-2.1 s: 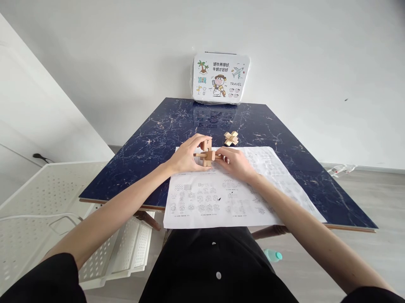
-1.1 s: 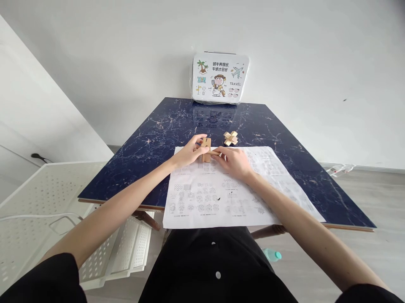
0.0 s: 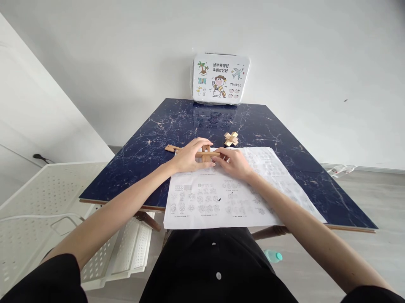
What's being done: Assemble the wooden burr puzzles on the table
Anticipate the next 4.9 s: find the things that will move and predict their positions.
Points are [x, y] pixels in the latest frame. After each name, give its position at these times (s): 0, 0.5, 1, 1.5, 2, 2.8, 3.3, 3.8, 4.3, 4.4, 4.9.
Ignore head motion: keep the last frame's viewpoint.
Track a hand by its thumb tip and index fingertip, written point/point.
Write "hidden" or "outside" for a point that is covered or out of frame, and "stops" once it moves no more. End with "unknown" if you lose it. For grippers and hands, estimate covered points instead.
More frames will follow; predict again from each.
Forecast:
flat slotted wooden puzzle piece: [206, 154] [206, 156] [206, 154] [203, 153] hidden hidden hidden hidden [213, 151] [211, 151] [197, 133]
flat slotted wooden puzzle piece: [208, 154] [212, 151] [211, 150] [213, 153] [212, 150] [213, 150] [213, 150] [213, 153] [223, 152] [230, 155] [218, 143]
left hand: [215, 166]/[215, 146] [214, 162]/[216, 148] [213, 159]/[218, 147] [212, 154]/[214, 153] [211, 155]/[214, 152] [204, 149]/[211, 147] [206, 149]/[211, 147] [207, 154]/[210, 154] [209, 151]/[213, 150] [208, 150]/[211, 149] [196, 139]/[198, 133]
right hand: [214, 157]/[211, 158] [213, 155]/[213, 157] [216, 153]/[217, 158] [212, 155]/[212, 159] [221, 146]/[223, 155] [222, 150]/[224, 156] [223, 150]/[224, 156] [218, 153]/[224, 159] [230, 152]/[233, 157] [232, 152]/[233, 158] [221, 145]/[218, 147]

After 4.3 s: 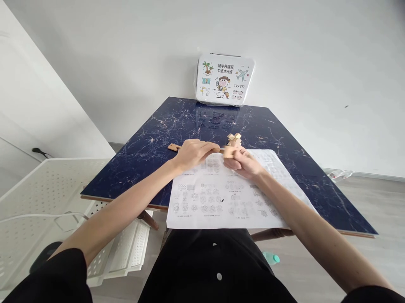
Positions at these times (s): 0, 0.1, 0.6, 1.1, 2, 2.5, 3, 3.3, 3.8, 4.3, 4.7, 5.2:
flat slotted wooden puzzle piece: [218, 151] [216, 151] [201, 132] [198, 144] [207, 155] [196, 148] hidden hidden hidden [179, 143] stops
flat slotted wooden puzzle piece: [230, 152] [236, 156] [223, 143] [218, 149] [213, 154] [198, 145] hidden hidden hidden [184, 140] stops
small wooden cross burr puzzle: [234, 140] [234, 140] [234, 140] [234, 140] [234, 140] [234, 140] [234, 140] [229, 140] [228, 140] [214, 144] stops
left hand: [213, 151]/[216, 150] [212, 150]/[214, 149] [200, 138]/[201, 133] [198, 145]/[196, 144] [215, 162]/[218, 148] [203, 148]/[197, 142] [195, 143]/[188, 140] [198, 145]/[192, 140] [200, 146]/[195, 142] [217, 150]/[215, 140] [220, 153]/[213, 146] [218, 151]/[213, 147]
right hand: [235, 153]/[236, 158] [237, 153]/[237, 159] [225, 145]/[221, 147] [218, 155]/[214, 148] [216, 160]/[210, 153] [243, 142]/[240, 131] [235, 150]/[237, 142] [229, 150]/[231, 143] [230, 143]/[231, 147] [219, 150]/[218, 149] [217, 151]/[219, 153] [216, 151]/[218, 154]

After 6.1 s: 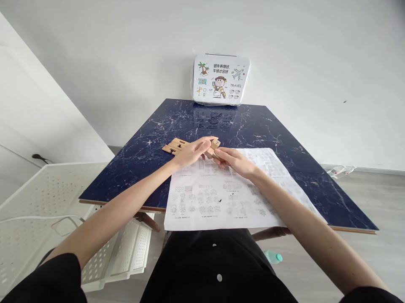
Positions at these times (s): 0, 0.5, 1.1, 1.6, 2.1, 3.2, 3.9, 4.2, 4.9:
small wooden cross burr puzzle: [212, 148] [211, 147] [210, 149] [210, 148] [213, 145] [206, 154] [205, 153] [203, 151] [201, 154]
left hand: [212, 144]/[218, 139] [212, 151]/[218, 139] [214, 154]/[217, 148] [212, 148]/[215, 145] [198, 133]/[195, 144] [215, 166]/[216, 145] [213, 165]/[208, 155] [212, 162]/[205, 151] [206, 152]/[209, 151]
right hand: [214, 150]/[214, 161] [213, 153]/[215, 161] [211, 157]/[219, 163] [211, 155]/[217, 161] [215, 149]/[219, 158] [212, 156]/[219, 167] [213, 154]/[212, 153] [221, 145]/[221, 147] [214, 161]/[207, 158]

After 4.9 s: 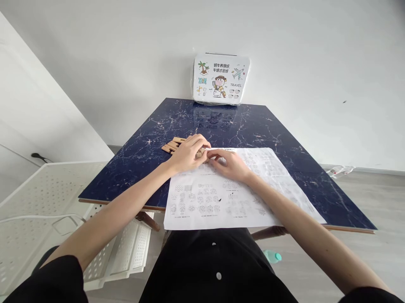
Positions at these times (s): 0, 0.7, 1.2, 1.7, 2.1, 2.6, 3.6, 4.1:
left hand: [206, 152]/[208, 151] [203, 161]/[204, 167] [203, 161]/[204, 166] [203, 161]/[204, 167] [203, 161]/[204, 167] [203, 161]/[204, 167] [203, 161]/[204, 166] [192, 140]/[193, 145]
right hand: [214, 161]/[207, 158] [221, 164]/[219, 171] stops

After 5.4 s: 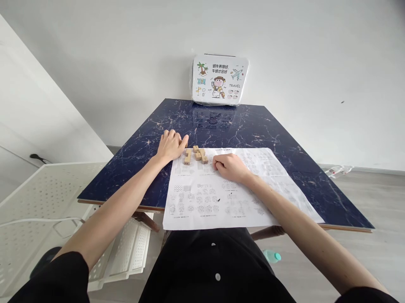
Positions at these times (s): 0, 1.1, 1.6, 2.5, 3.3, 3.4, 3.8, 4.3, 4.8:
flat slotted wooden puzzle piece: hidden hidden hidden hidden [208, 147] [211, 145] [215, 145] stops
flat slotted wooden puzzle piece: hidden hidden hidden [211, 135] [210, 147] [214, 145] [220, 143] [222, 143] [231, 151]
flat slotted wooden puzzle piece: hidden hidden hidden [218, 147] [229, 142] [230, 141] [235, 141] [235, 136] [242, 136]
left hand: [187, 137]/[181, 146] [189, 134]/[182, 148] [222, 139]/[210, 158] [209, 120]/[207, 143] [218, 132]/[215, 138] [222, 135]/[220, 137] [226, 134]/[227, 138] [228, 137]/[228, 140] [239, 155]/[229, 161]
right hand: [220, 165]/[217, 171] [219, 164]/[216, 170] [210, 159]/[206, 157] [215, 146]/[217, 150] [230, 137]/[228, 141] [230, 136]/[228, 141] [236, 133]/[231, 141] [233, 136]/[230, 141] [242, 130]/[238, 139]

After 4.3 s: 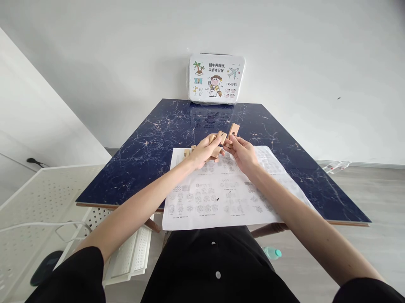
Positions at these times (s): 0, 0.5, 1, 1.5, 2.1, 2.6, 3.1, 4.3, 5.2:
flat slotted wooden puzzle piece: [214, 148] [212, 146] [210, 143] [209, 140] [210, 141] [209, 140] [209, 140] [208, 139] hidden
flat slotted wooden puzzle piece: [220, 142] [228, 150] [228, 144] [227, 142] [226, 142] [226, 142] [225, 141] [223, 139] [227, 165]
left hand: [225, 136]/[226, 140] [237, 154]/[227, 160] [230, 145]/[228, 148] [230, 142]/[224, 150] [229, 142]/[225, 149] [229, 142]/[225, 148] [226, 141]/[225, 147] [225, 139]/[225, 144] [226, 141]/[220, 145]
right hand: [230, 135]/[227, 140] [239, 129]/[236, 138] [233, 131]/[232, 141] [231, 132]/[230, 142] [231, 132]/[231, 143] [230, 132]/[230, 143] [230, 134]/[227, 136] [231, 132]/[231, 137] [237, 133]/[239, 136]

